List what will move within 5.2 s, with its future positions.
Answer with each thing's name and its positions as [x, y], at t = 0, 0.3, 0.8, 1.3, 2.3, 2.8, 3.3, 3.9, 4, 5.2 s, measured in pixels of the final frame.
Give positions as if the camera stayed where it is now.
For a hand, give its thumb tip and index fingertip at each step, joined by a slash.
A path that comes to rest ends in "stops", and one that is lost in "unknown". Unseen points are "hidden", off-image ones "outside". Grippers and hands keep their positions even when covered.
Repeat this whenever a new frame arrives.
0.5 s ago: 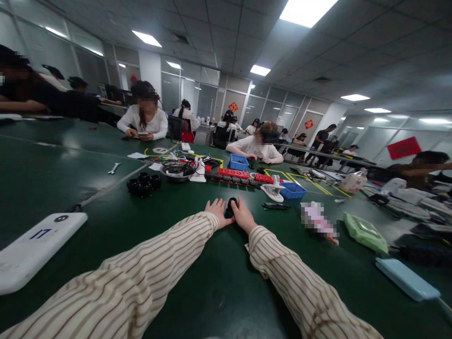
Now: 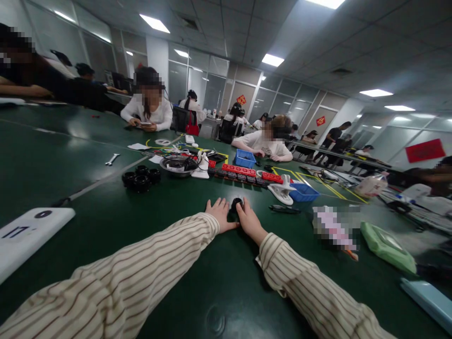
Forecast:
left hand: [239, 222]/[229, 203] [240, 217]/[231, 196] [236, 215]/[232, 195] [235, 209]/[231, 202] [234, 210]/[235, 203] [233, 210]/[235, 206] [231, 212]/[235, 207] [231, 213]/[235, 208] [231, 212]/[235, 208] [232, 221]/[239, 207]
right hand: [237, 204]/[243, 198] [239, 197]/[243, 193] [242, 196]/[242, 194] [244, 195]/[242, 193] [235, 199]/[240, 199] [240, 203]/[235, 198] [233, 202]/[237, 200] [234, 202]/[238, 200] [234, 204]/[237, 203] [234, 212]/[235, 203]

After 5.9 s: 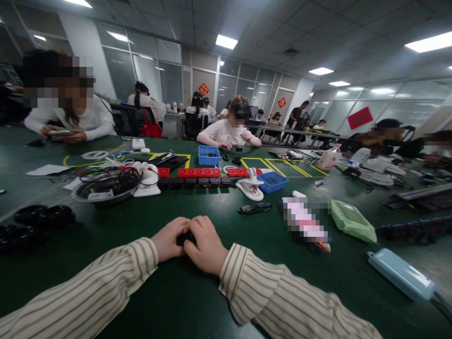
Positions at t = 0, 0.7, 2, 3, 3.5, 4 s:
left hand: [188, 248]/[196, 236] [188, 246]/[194, 236] [188, 245]/[190, 236] [191, 243]/[193, 223] [191, 243]/[190, 228] [191, 239]/[191, 227]
right hand: [189, 239]/[185, 236] [187, 240]/[187, 231] [182, 239]/[192, 231] [187, 234]/[194, 214] [191, 229]/[183, 223] [189, 232]/[187, 225]

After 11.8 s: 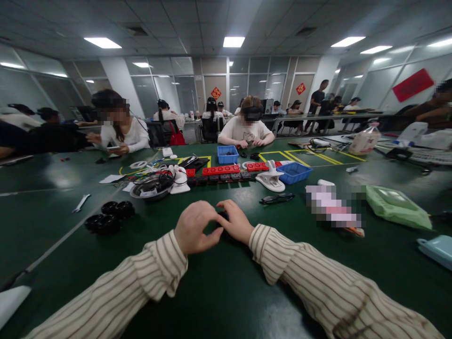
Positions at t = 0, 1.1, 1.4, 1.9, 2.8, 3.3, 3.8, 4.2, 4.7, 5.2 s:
small round black plastic part: [221, 218] [216, 221] [217, 221] [216, 220] [217, 223] [217, 223] [217, 223] [216, 223] stops
left hand: [216, 227]/[212, 218] [219, 230]/[217, 222] [219, 229]/[219, 219] [219, 231]/[219, 216] [219, 253]/[211, 220] [218, 255]/[210, 224] [218, 233]/[214, 207] [216, 228]/[216, 219] stops
right hand: [216, 216]/[216, 209] [216, 223]/[212, 212] [213, 222]/[217, 215] [213, 222]/[214, 211] [229, 206]/[226, 204] [228, 211]/[227, 209] [213, 212]/[217, 203] [211, 219]/[214, 214] [208, 223]/[216, 213] [214, 221]/[214, 218]

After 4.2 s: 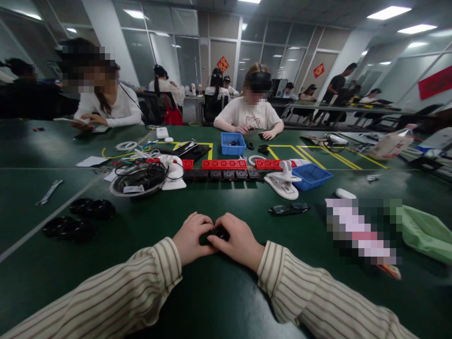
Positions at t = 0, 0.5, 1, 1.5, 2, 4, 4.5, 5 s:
small round black plastic part: [215, 236] [215, 238] [213, 238] [218, 230] [218, 220] stops
left hand: [216, 246]/[216, 234] [213, 247]/[217, 235] [214, 249]/[218, 236] [217, 242]/[219, 226] [220, 233]/[218, 218] [224, 235]/[220, 221] [219, 233]/[219, 220] [219, 236]/[219, 222]
right hand: [211, 238]/[214, 231] [206, 244]/[217, 230] [214, 242]/[214, 238] [217, 231]/[218, 227] [213, 221]/[223, 216] unknown

